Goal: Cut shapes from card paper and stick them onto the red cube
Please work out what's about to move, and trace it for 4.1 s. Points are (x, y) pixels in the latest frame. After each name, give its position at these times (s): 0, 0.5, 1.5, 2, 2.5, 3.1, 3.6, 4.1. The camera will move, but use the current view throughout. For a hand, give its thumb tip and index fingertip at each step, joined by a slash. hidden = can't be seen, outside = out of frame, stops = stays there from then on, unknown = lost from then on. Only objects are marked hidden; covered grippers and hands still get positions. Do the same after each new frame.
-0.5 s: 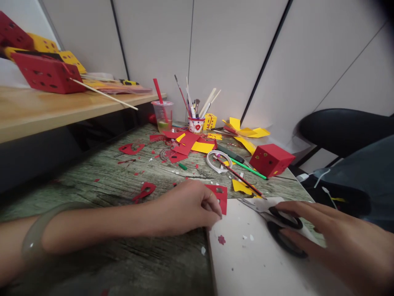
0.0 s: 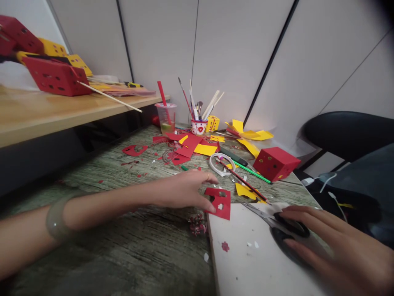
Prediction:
white tape roll: (222, 164) (222, 164) (225, 145) (251, 155) (251, 167) (262, 183) (264, 182) (248, 172)
left hand: (217, 209)/(220, 184) (216, 202)/(219, 192) (225, 154)/(224, 155) (243, 175)/(242, 172) (246, 190)/(244, 188) (255, 208)/(257, 208) (258, 211)/(263, 192) (263, 198)/(258, 196)

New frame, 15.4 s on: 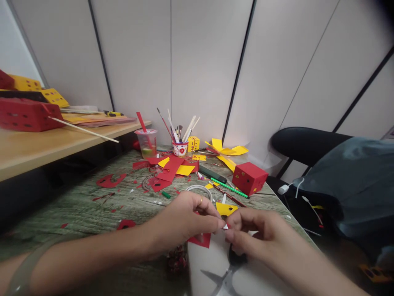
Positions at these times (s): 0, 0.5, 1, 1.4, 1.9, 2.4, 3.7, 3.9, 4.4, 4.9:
small red flower cutout: (225, 226) (225, 232) (222, 233) (224, 229) (226, 222) (223, 224) (220, 223) (220, 224) (238, 233) (286, 235)
left hand: (222, 225)/(222, 228) (221, 228)/(221, 233) (218, 230)/(218, 235) (222, 232)/(220, 232) (224, 226)/(230, 228) (220, 223)/(227, 225) (213, 219)/(225, 225) (214, 220)/(221, 226) (211, 192)/(211, 196) (245, 168)/(253, 166)
right hand: (225, 233)/(228, 241) (225, 237)/(224, 242) (219, 236)/(222, 240) (221, 230)/(224, 242) (223, 224)/(222, 238) (221, 228)/(217, 237) (218, 226)/(210, 225) (219, 228)/(210, 227) (238, 234)/(235, 245) (284, 237)/(283, 248)

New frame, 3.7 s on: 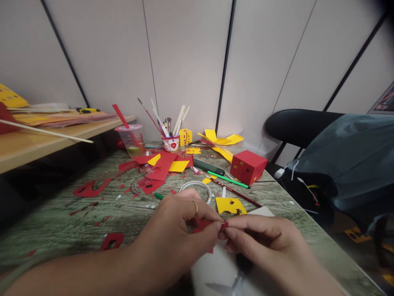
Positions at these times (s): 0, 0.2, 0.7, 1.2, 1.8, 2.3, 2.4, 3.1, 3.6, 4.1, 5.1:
small red flower cutout: (224, 226) (224, 226) (248, 238) (302, 230) (318, 233) (309, 231) (308, 231) (295, 232) (296, 237) (298, 233) (300, 237)
left hand: (215, 223)/(230, 229) (216, 223)/(226, 229) (209, 188)/(210, 193) (246, 157)/(254, 154) (317, 234)/(318, 234) (304, 228)/(309, 231) (303, 227)/(308, 231) (285, 226)/(293, 233) (283, 230)/(292, 238) (281, 222)/(290, 230) (241, 167)/(269, 154)
right hand: (222, 229)/(212, 229) (223, 231)/(213, 231) (248, 239)/(246, 254) (301, 234)/(300, 247) (310, 237)/(310, 251) (303, 235)/(302, 246) (302, 235)/(300, 247) (299, 239)/(295, 242) (297, 245)/(302, 252) (301, 238)/(305, 249) (299, 235)/(305, 251)

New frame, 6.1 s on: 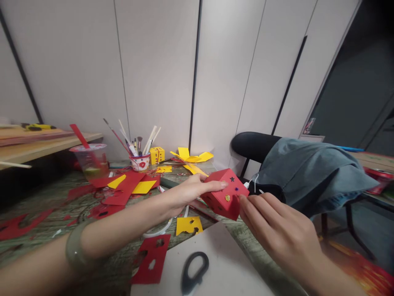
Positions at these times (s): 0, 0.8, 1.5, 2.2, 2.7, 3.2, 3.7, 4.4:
small red flower cutout: (238, 197) (236, 197) (231, 206) (236, 196) hidden hidden hidden hidden
red paper cube with stickers: (225, 194) (225, 193) (220, 197) (222, 193) (222, 197) (217, 182) (212, 182) (212, 182)
left hand: (226, 183)/(223, 184) (221, 181)/(218, 178) (223, 190)/(220, 177) (224, 180)/(222, 180) (238, 177)/(230, 188) (229, 166)/(226, 170) (210, 164)/(209, 165) (210, 174)/(216, 165)
right hand: (246, 212)/(242, 201) (256, 195)/(254, 183) (233, 202)/(231, 185) (240, 200)/(236, 194) (240, 191)/(240, 192) (237, 188)/(236, 182) (233, 201)/(232, 198) (236, 200)/(234, 196)

